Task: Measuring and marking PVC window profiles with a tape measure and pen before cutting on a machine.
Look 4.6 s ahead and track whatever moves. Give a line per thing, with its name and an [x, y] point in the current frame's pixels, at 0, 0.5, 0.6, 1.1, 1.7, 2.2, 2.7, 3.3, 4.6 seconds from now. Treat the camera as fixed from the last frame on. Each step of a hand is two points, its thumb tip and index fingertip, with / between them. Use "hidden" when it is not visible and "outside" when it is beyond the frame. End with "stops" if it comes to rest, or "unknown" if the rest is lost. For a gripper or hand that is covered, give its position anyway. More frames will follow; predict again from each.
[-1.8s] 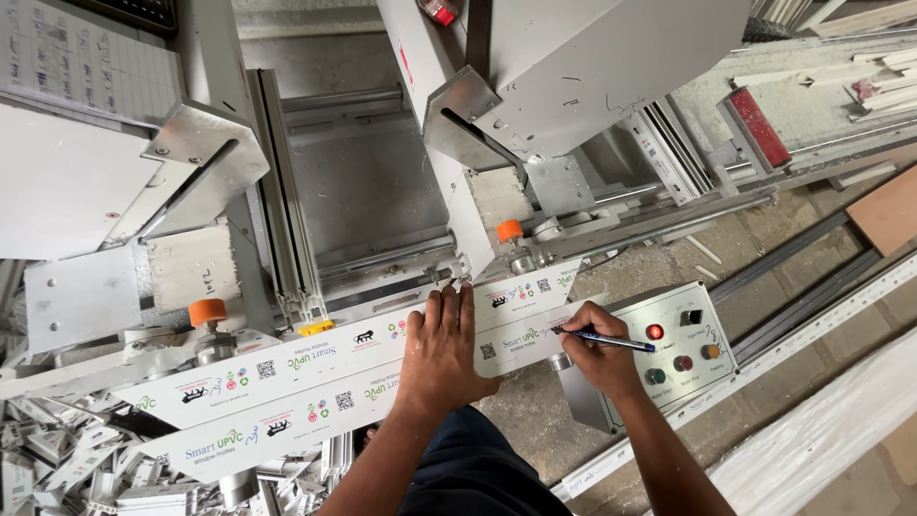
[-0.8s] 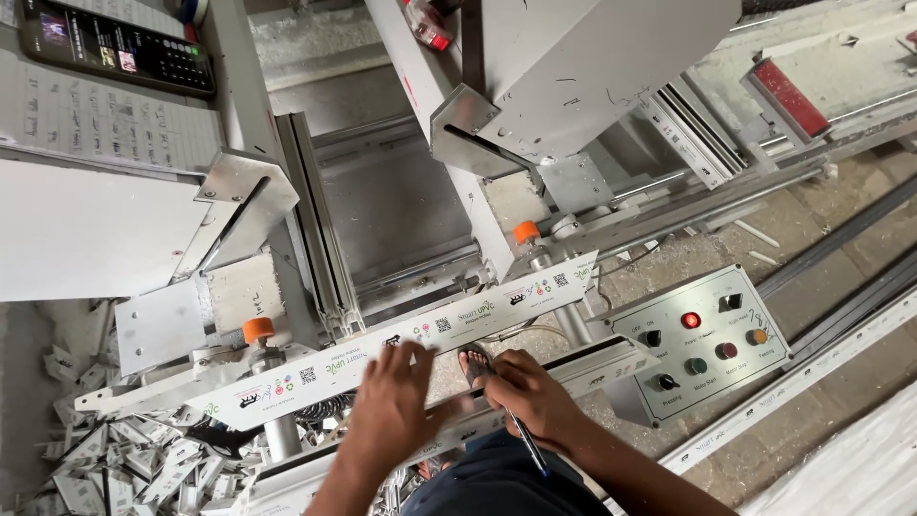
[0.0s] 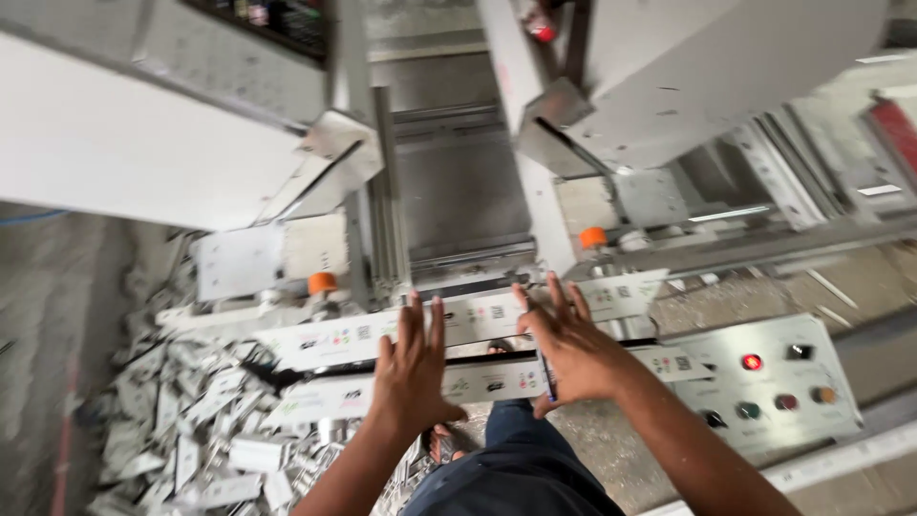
blue marker pen: [549, 373] [520, 306] [480, 265] [469, 241] [460, 221] [461, 194] [485, 166] [709, 339] [514, 411]
white PVC window profile: [480, 383] [477, 364] [486, 350] hidden hidden hidden [470, 337] hidden hidden
white PVC window profile: hidden hidden hidden hidden [403, 195] [412, 159] [432, 83] [608, 184] [455, 303]
white PVC window profile: [384, 201] [384, 201] [384, 201] [400, 193] [429, 170] [437, 147] [465, 52] [648, 250] [455, 354]
left hand: [464, 412]/[433, 296] [468, 401]/[431, 301] [484, 365]/[436, 285] [393, 233]/[392, 241] [423, 224]/[396, 244] [423, 174]/[405, 210] [438, 131]/[446, 187] [501, 283]/[451, 255] [473, 386]/[446, 284]
right hand: [536, 422]/[519, 298] [485, 307]/[497, 284] [451, 259]/[466, 255] [393, 231]/[421, 223] [429, 205]/[449, 214] [429, 188]/[448, 187] [457, 143]/[490, 139] [598, 275]/[585, 275] [486, 398]/[479, 420]

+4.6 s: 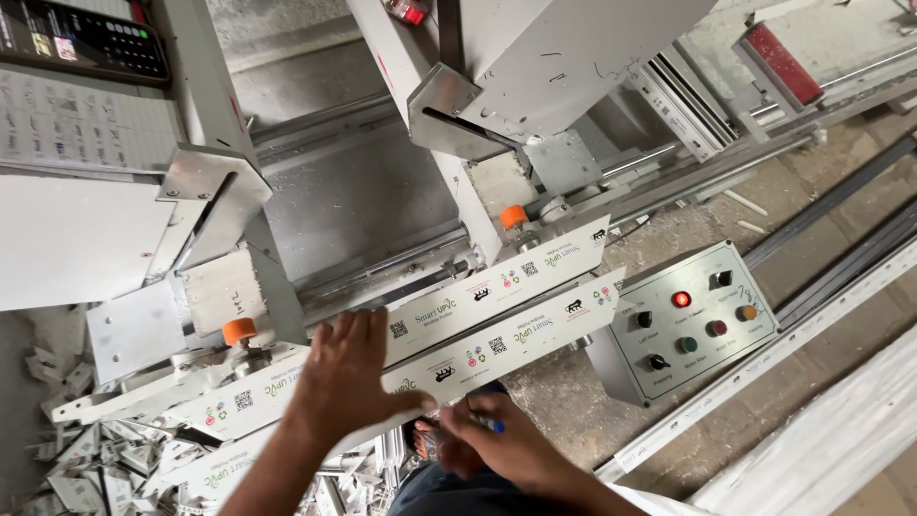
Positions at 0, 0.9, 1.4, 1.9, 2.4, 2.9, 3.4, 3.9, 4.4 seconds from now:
blue marker pen: [481, 420] [614, 257] [581, 267] [658, 229] [622, 250] [620, 255] [621, 253] [651, 288] [644, 306]
white PVC window profile: [394, 330] [451, 317] [419, 333] [409, 349] [428, 338] [430, 336] [431, 334] stops
white PVC window profile: [401, 390] [477, 361] [445, 386] [422, 406] [445, 391] [450, 388] stops
left hand: [434, 409]/[380, 311] [518, 338]/[464, 275] [124, 467]/[108, 449] [567, 348]/[501, 275] [577, 366]/[503, 275] stops
right hand: [449, 416]/[450, 439] [608, 228]/[589, 204] [557, 246]/[528, 232] [620, 217]/[590, 225] [576, 274]/[588, 267] [576, 274]/[592, 266] [576, 269]/[592, 261] [602, 304]/[611, 297] [600, 316]/[607, 308]

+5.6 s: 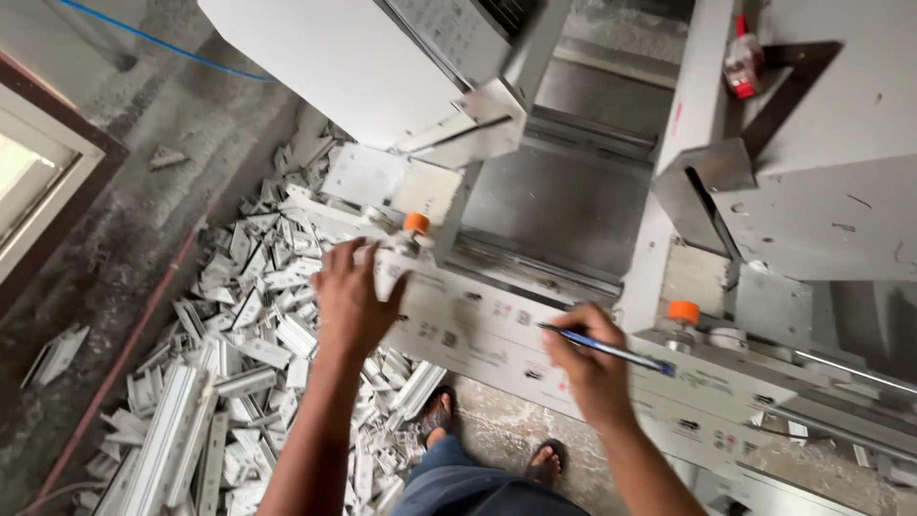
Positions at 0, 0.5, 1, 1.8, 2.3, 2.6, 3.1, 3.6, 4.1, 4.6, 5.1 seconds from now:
blue marker pen: [608, 348] [518, 287] [398, 255] [485, 265] [466, 267] [456, 274] [449, 277] [447, 277] [433, 317] [433, 330] [428, 329]
white PVC window profile: [552, 333] [508, 293] [506, 289] [499, 286] [494, 291] [495, 292] [494, 292] [497, 298] [507, 299] [511, 301] [514, 304]
white PVC window profile: [537, 376] [492, 332] [490, 330] [480, 326] [476, 328] [476, 329] [473, 329] [474, 333] [481, 337] stops
left hand: [416, 282]/[385, 243] [347, 243]/[340, 243] [336, 229]/[339, 215] [371, 251]/[388, 225] [353, 246]/[363, 216] [380, 261]/[388, 230] stops
right hand: [549, 333]/[558, 332] [486, 254]/[486, 248] [384, 223]/[390, 202] [471, 242]/[447, 244] [434, 255]/[430, 262] [418, 276]/[424, 270] [415, 276]/[423, 271] [413, 269]/[422, 265] [393, 313]/[398, 308] [396, 320]/[405, 318] [398, 315]/[407, 312]

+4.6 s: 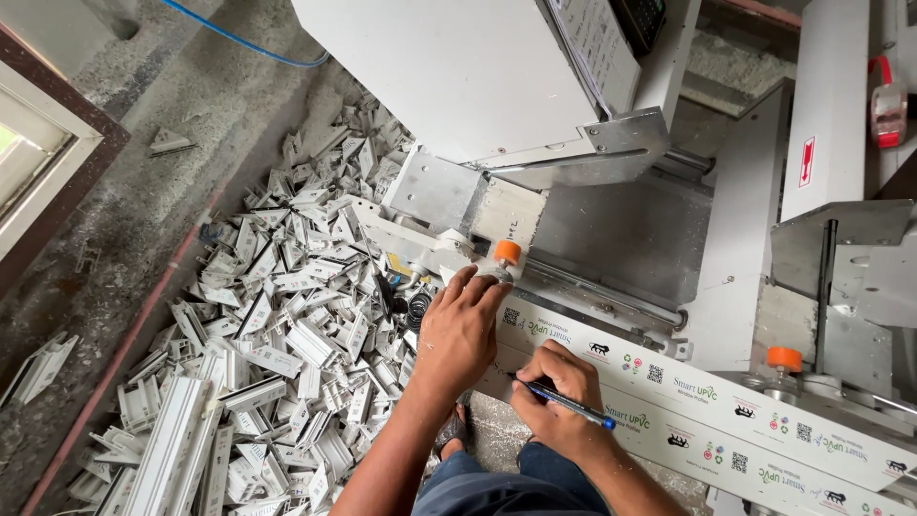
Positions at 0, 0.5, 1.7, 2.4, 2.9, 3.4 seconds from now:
blue marker pen: [565, 401] [563, 402] outside [670, 471] [680, 438] outside
white PVC window profile: [666, 378] [667, 381] [661, 370] [662, 363] [660, 361] [630, 351]
white PVC window profile: [652, 430] [652, 432] [649, 442] [639, 435] [647, 409] [616, 394]
left hand: [487, 315]/[505, 283] [488, 314]/[506, 283] [618, 459]/[596, 408] [616, 430]/[636, 320] [609, 418]/[643, 320] [657, 312]/[640, 308]
right hand: [517, 386]/[529, 385] [521, 381]/[535, 380] [669, 488]/[699, 494] [681, 460]/[677, 444] [655, 435]/[698, 411] outside/[671, 487]

